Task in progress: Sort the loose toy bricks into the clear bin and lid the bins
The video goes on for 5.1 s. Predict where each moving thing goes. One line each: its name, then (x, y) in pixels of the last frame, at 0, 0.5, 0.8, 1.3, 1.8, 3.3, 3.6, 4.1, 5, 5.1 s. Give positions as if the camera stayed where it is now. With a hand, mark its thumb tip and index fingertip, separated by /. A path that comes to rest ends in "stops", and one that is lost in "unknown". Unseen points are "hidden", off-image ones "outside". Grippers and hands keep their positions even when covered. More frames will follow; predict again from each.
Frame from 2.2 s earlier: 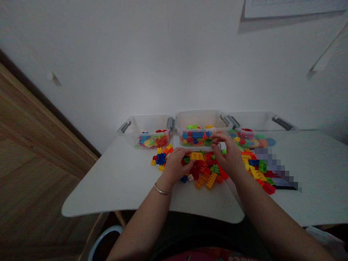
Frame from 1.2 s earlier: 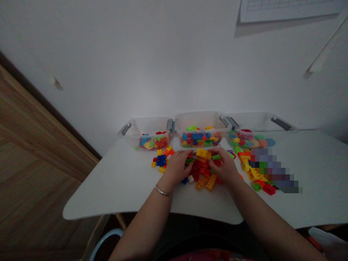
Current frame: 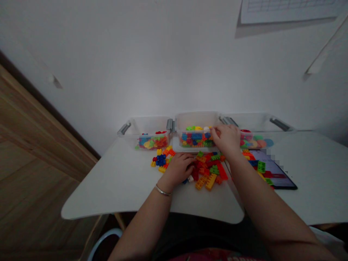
light green toy brick: (227, 155) (227, 155) (227, 155) (227, 153) (229, 150) (215, 120) hidden hidden hidden hidden
right hand: (212, 129)/(213, 131) (234, 139)/(232, 137) (228, 156)/(229, 155) (225, 155)/(230, 154) (232, 151)/(230, 153) (216, 126)/(214, 122) (213, 127)/(212, 124) (225, 142)/(223, 139) (227, 161)/(219, 154) (226, 161)/(219, 154)

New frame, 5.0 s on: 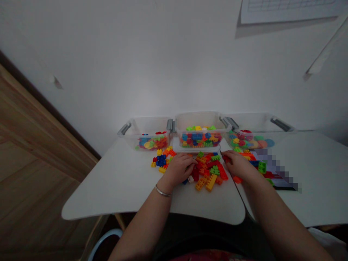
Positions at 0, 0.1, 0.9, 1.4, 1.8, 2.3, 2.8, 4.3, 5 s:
small orange toy brick: hidden hidden (222, 157) (231, 148) (233, 126) hidden hidden hidden hidden
small purple toy piece: hidden hidden hidden hidden (229, 153) hidden hidden (226, 157) (231, 126)
right hand: (227, 161)/(220, 154) (226, 161)/(219, 154) (227, 164)/(218, 152) (229, 150)/(229, 145) (233, 129)/(235, 129) (222, 128)/(217, 125) (220, 132)/(216, 125) (227, 158)/(222, 155) (227, 129)/(235, 126)

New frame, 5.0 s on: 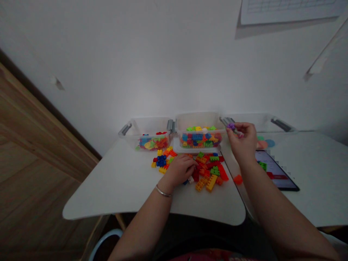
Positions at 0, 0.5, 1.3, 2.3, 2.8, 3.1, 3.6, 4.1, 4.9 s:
small purple toy piece: (231, 126) (220, 122) hidden hidden hidden hidden hidden hidden hidden
handful of green and orange bricks: hidden hidden hidden (232, 151) (227, 153) (229, 148) (194, 161) (198, 159) (198, 159)
left hand: (194, 166)/(197, 168) (194, 166)/(197, 167) (194, 166)/(197, 167) (194, 165)/(197, 166) (193, 164)/(196, 165) (192, 164)/(196, 164) (186, 158)/(190, 154) stops
right hand: (227, 129)/(235, 126) (220, 125)/(217, 123) (236, 135)/(232, 131) (227, 154)/(232, 148) (224, 154)/(229, 151) (222, 148)/(226, 143) (193, 167)/(192, 154) (205, 155)/(205, 146) (227, 155)/(227, 151)

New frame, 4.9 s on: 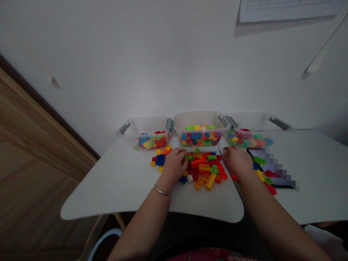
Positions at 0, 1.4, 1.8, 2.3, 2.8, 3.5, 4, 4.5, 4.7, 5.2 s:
handful of red and blue bricks: hidden (243, 165) (235, 158) (231, 156) (242, 146) (194, 155) (196, 157) (193, 161) stops
handful of yellow and orange bricks: hidden hidden hidden hidden hidden (247, 170) (247, 170) (241, 166) (238, 165) (235, 164)
left hand: (186, 158)/(190, 155) (186, 158)/(192, 156) (190, 159)/(195, 158) (188, 160)/(194, 158) (188, 160)/(194, 158) (188, 156)/(191, 146) (184, 157)/(190, 155) stops
right hand: (226, 153)/(226, 150) (236, 165)/(245, 154) (233, 162)/(237, 155) (226, 158)/(229, 153) (237, 145)/(234, 146) (190, 158)/(193, 152) (190, 159)/(192, 149) (233, 161)/(231, 152) (239, 165)/(234, 157) (239, 166)/(231, 159)

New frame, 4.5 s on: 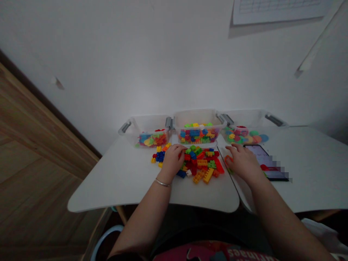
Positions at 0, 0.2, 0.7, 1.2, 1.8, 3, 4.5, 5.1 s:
handful of yellow and orange bricks: (235, 160) (233, 159) (230, 159) (228, 151) (199, 162) (202, 163) stops
round yellow toy piece: hidden hidden hidden hidden hidden (156, 130) (142, 136) (142, 136)
orange toy bricks: (227, 159) (227, 159) (227, 159) (227, 159) (227, 159) (227, 159) (221, 152) (222, 150)
left hand: (182, 153)/(187, 150) (182, 153)/(188, 151) (182, 153)/(188, 151) (186, 152)/(189, 151) (195, 161)/(196, 159) (157, 134)/(153, 134) (180, 151)/(181, 147) (183, 154)/(186, 152)
right hand: (228, 155)/(227, 147) (234, 159)/(230, 152) (234, 161)/(227, 154) (226, 152)/(222, 142) (198, 164)/(194, 153) (200, 164)/(199, 158) (218, 154)/(219, 149) (221, 150)/(218, 145)

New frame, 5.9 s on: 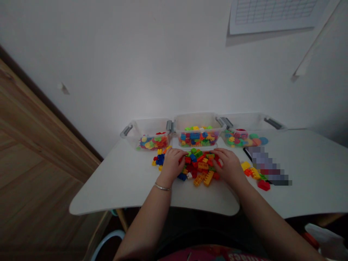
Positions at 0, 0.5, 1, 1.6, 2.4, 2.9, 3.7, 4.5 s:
handful of mostly yellow bricks: (250, 170) (241, 164) (233, 161) (230, 160) (224, 149) (195, 155) (201, 157) (201, 157)
left hand: (183, 157)/(188, 155) (184, 158)/(188, 157) (184, 158)/(188, 157) (184, 158)/(189, 158) (185, 159)/(189, 159) (184, 156)/(188, 151) (186, 159)/(195, 152) (185, 158)/(192, 153)
right hand: (213, 159)/(210, 152) (229, 167)/(237, 158) (226, 161)/(231, 152) (225, 163)/(229, 154) (219, 148)/(216, 147) (191, 157)/(190, 147) (207, 160)/(208, 147) (236, 168)/(245, 159)

